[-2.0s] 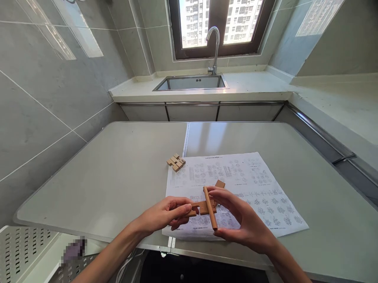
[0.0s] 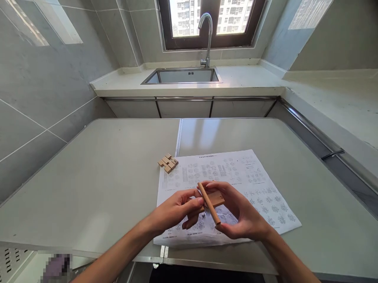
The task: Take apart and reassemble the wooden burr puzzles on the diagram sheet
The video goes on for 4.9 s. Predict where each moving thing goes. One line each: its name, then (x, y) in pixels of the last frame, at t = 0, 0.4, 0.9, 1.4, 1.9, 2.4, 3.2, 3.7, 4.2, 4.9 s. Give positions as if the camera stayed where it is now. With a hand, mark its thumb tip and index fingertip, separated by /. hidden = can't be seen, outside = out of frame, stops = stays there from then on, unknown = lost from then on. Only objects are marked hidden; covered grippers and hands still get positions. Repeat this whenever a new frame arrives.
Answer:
brown wooden puzzle slat: (211, 200) (208, 188) (205, 181) (194, 169) (192, 170) (193, 169) (196, 174) (200, 181) (198, 183) (200, 180)
brown slotted wooden puzzle slat: (209, 204) (206, 189) (205, 182) (196, 168) (192, 165) (192, 164) (196, 168) (195, 174) (193, 173) (205, 175)
brown notched wooden puzzle slat: (210, 193) (210, 193) (210, 193) (210, 193) (207, 193) (214, 169) (218, 168) (209, 173) (203, 173) (198, 168)
left hand: (207, 198)/(204, 211) (204, 184)/(204, 193) (202, 178)/(199, 188) (192, 167)/(195, 176) (191, 168)/(196, 174) (193, 169)/(200, 171) (197, 175)/(198, 167) (200, 180)/(203, 171) (198, 182)/(204, 168) (194, 179)/(199, 163)
right hand: (215, 229)/(207, 189) (212, 211)/(205, 176) (210, 201)/(203, 171) (209, 192)/(207, 166) (210, 202)/(211, 190) (215, 176)/(220, 182) (223, 170)/(222, 171) (216, 177)/(207, 176) (213, 177)/(208, 181) (209, 178)/(203, 184)

